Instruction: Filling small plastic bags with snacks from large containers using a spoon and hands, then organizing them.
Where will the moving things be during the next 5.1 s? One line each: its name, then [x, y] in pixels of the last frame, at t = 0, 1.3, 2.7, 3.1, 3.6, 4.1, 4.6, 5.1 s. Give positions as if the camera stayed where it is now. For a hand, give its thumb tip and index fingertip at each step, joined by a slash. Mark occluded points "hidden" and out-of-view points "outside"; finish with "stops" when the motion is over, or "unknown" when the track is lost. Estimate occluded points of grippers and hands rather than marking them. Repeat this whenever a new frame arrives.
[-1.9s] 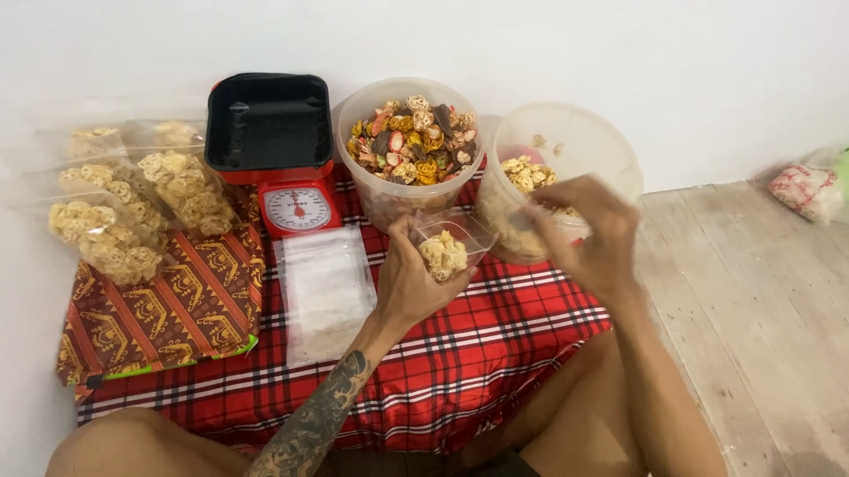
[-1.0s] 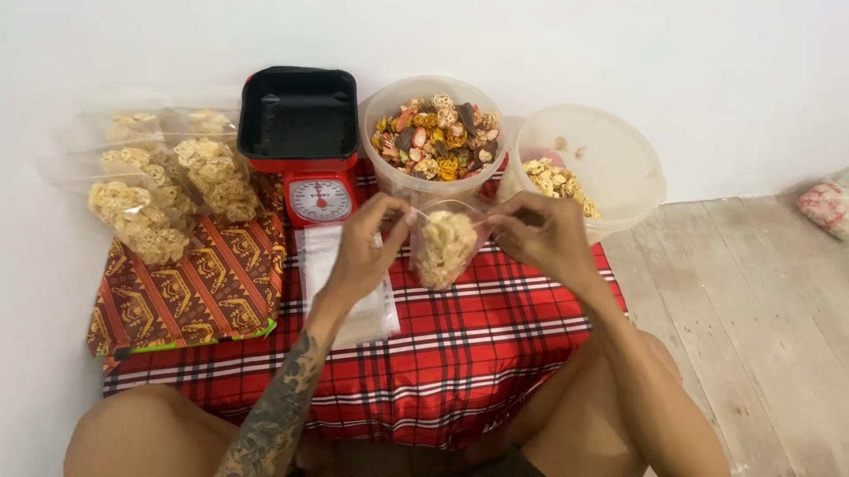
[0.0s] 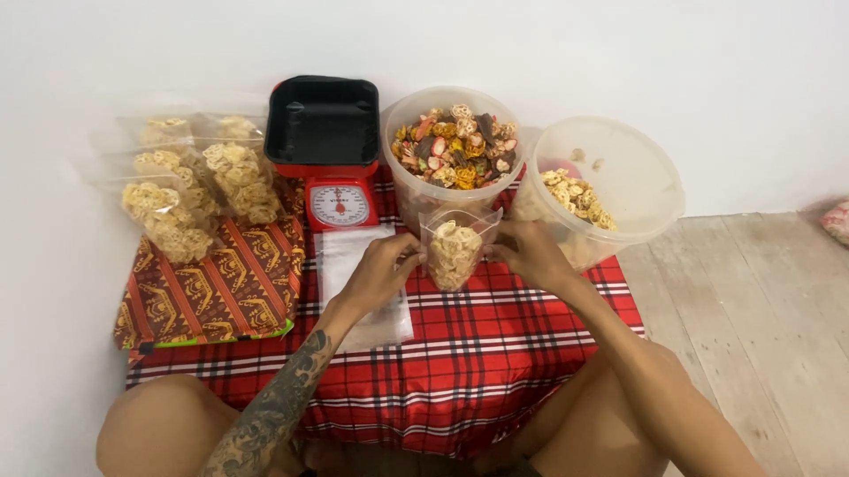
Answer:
clear zip bag filled with pale crackers: [454, 250] [326, 85] [329, 85] [359, 96] [429, 240] [436, 253] stops
left hand: [420, 259]/[422, 256] [292, 92]/[292, 95] [292, 83]/[293, 83] [315, 101]/[313, 98] [419, 244]/[415, 209] [422, 261]/[423, 226] [449, 245]/[437, 211] [445, 234]/[427, 214]
right hand: [488, 253]/[489, 251] [364, 77]/[362, 77] [362, 78]/[363, 73] [401, 100]/[401, 97] [467, 236]/[461, 235] [474, 256]/[468, 249] [452, 250]/[449, 216] [458, 235]/[457, 222]

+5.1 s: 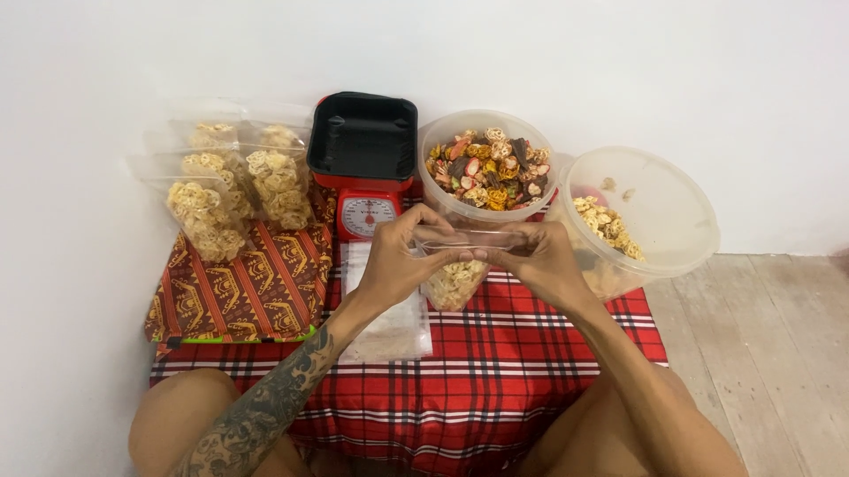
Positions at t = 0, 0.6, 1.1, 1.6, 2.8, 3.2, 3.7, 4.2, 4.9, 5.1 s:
clear zip bag filled with pale crackers: [456, 272] [456, 278] [452, 274] [456, 280] [452, 282] [455, 280] [457, 290] [466, 285] [372, 289] [402, 282]
left hand: [468, 253]/[450, 232] [465, 257]/[454, 225] [459, 253]/[456, 247] [459, 256]/[457, 255] [451, 259]/[450, 254] [450, 257]/[448, 253] [460, 265]/[451, 262] [462, 268]/[450, 261] [367, 276]/[361, 257] [407, 269]/[399, 261]
right hand: [480, 255]/[480, 242] [480, 246]/[479, 239] [481, 247]/[480, 242] [471, 250]/[469, 247] [473, 257]/[470, 251] [473, 259]/[472, 255] [474, 270]/[472, 262] [487, 266]/[486, 262] [395, 270]/[395, 268] [423, 274]/[424, 267]

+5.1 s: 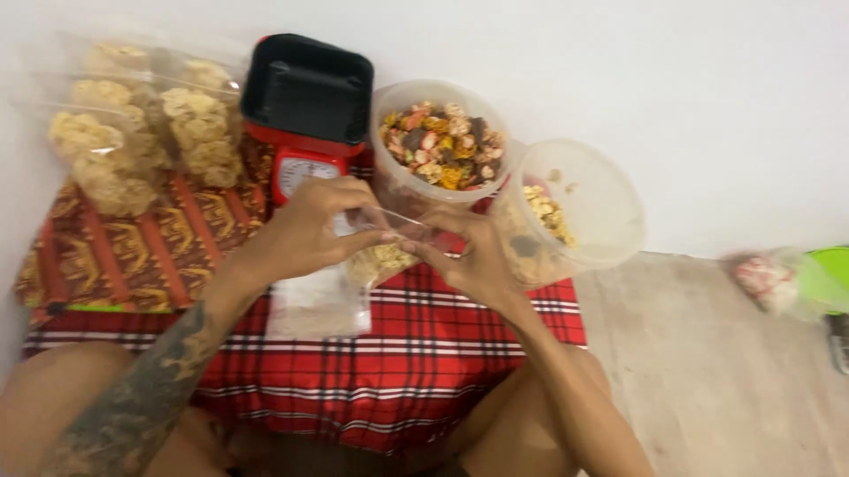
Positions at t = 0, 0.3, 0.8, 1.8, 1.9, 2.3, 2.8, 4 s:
clear zip bag filled with pale crackers: [382, 256] [413, 256] [428, 255] [422, 256] [419, 261] [422, 252] [424, 251] [436, 230]
left hand: [389, 242]/[380, 233] [419, 240]/[413, 238] [425, 235]/[424, 230] [447, 272]/[432, 238] [451, 277]/[434, 249] [435, 229]/[443, 231] [448, 270]/[446, 242] [452, 268]/[432, 202]
right hand: [405, 247]/[406, 241] [429, 241]/[428, 239] [446, 239]/[447, 237] [453, 235]/[457, 234] [457, 231]/[458, 232] [451, 231]/[448, 220] [477, 212]/[479, 201] [451, 236]/[461, 217]

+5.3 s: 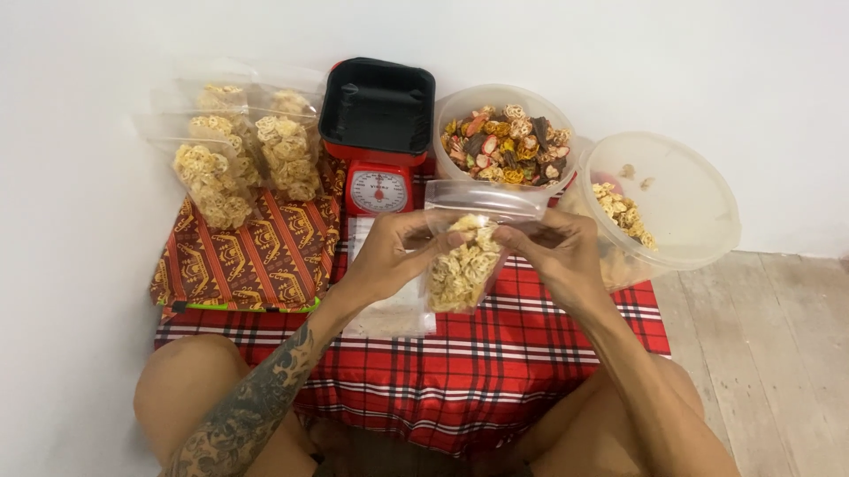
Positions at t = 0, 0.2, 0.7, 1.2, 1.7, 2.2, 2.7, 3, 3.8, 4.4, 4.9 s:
clear zip bag filled with pale crackers: [470, 252] [467, 256] [437, 210] [291, 154] [269, 169] [276, 167] [285, 170] [280, 172] [284, 169] [278, 179] [278, 179]
left hand: [463, 239]/[469, 218] [448, 225]/[463, 219] [429, 226]/[433, 192] [287, 174]/[266, 152] [269, 189]/[252, 198] [265, 169]/[242, 193] [266, 175]/[251, 195] [253, 165]/[249, 189] [266, 178]/[262, 186] [350, 222]/[336, 224] [371, 218]/[370, 243]
right hand: [492, 231]/[497, 219] [496, 232]/[498, 222] [447, 243]/[466, 226] [307, 192]/[325, 147] [284, 197]/[300, 166] [290, 194]/[311, 158] [297, 196]/[320, 159] [299, 189]/[316, 172] [295, 186]/[321, 157] [401, 229]/[419, 232] [446, 232]/[464, 263]

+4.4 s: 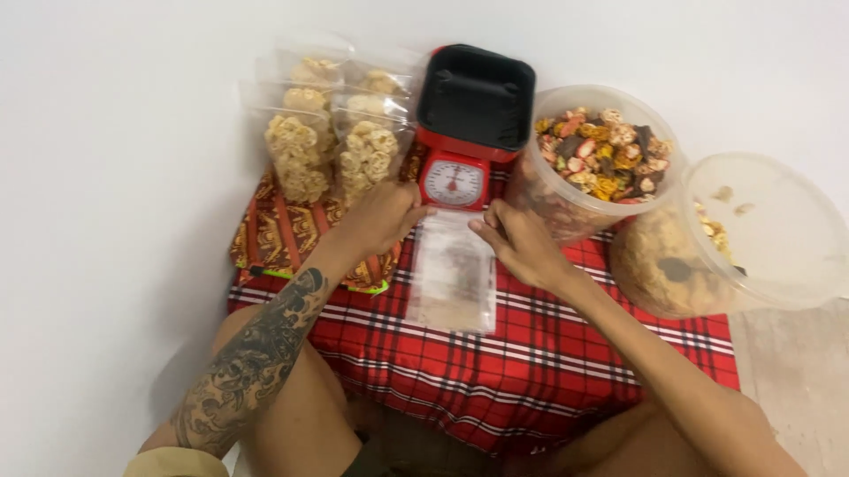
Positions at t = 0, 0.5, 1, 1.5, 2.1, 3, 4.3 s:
empty clear zip bag: [454, 272] [454, 272] [454, 272] [454, 272] [454, 272] [535, 242] [509, 249]
left hand: [427, 212]/[412, 213] [453, 212]/[447, 236] [446, 228]/[431, 233] [445, 209]/[420, 234] [440, 233]/[423, 196] [540, 251]/[497, 242] [528, 255]/[509, 260]
right hand: [476, 227]/[494, 232] [526, 237]/[541, 272] [504, 256]/[499, 260] [526, 241]/[533, 264] [512, 266]/[505, 264] [549, 243]/[527, 255] [539, 257]/[520, 248]

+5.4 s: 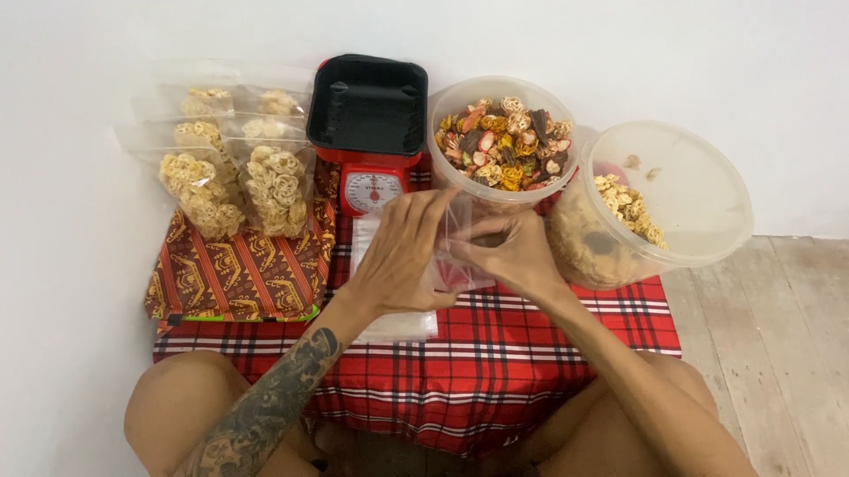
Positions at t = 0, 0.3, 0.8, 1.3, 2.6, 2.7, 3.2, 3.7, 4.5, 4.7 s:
empty clear zip bag: [444, 242] [449, 240] [461, 239] [453, 241] [532, 252] stops
metal spoon: [610, 245] [610, 245] [610, 245] hidden [662, 229] [665, 220] [650, 171] [664, 202] [678, 188] [657, 190]
left hand: [449, 288]/[456, 186] [418, 277]/[429, 184] [408, 275]/[419, 191] [445, 288]/[424, 182] [535, 289]/[545, 194] [535, 289]/[542, 195] [533, 293]/[538, 203] [541, 296]/[535, 204] [544, 289]/[533, 203] [545, 290]/[534, 203]
right hand: [454, 249]/[456, 241] [469, 250]/[475, 231] [481, 243]/[491, 237] [476, 247]/[491, 231] [654, 230]/[648, 221] [665, 211]/[662, 206] [645, 170]/[639, 163] [680, 179]/[671, 187] [732, 167]/[709, 173] [680, 170]/[668, 177]

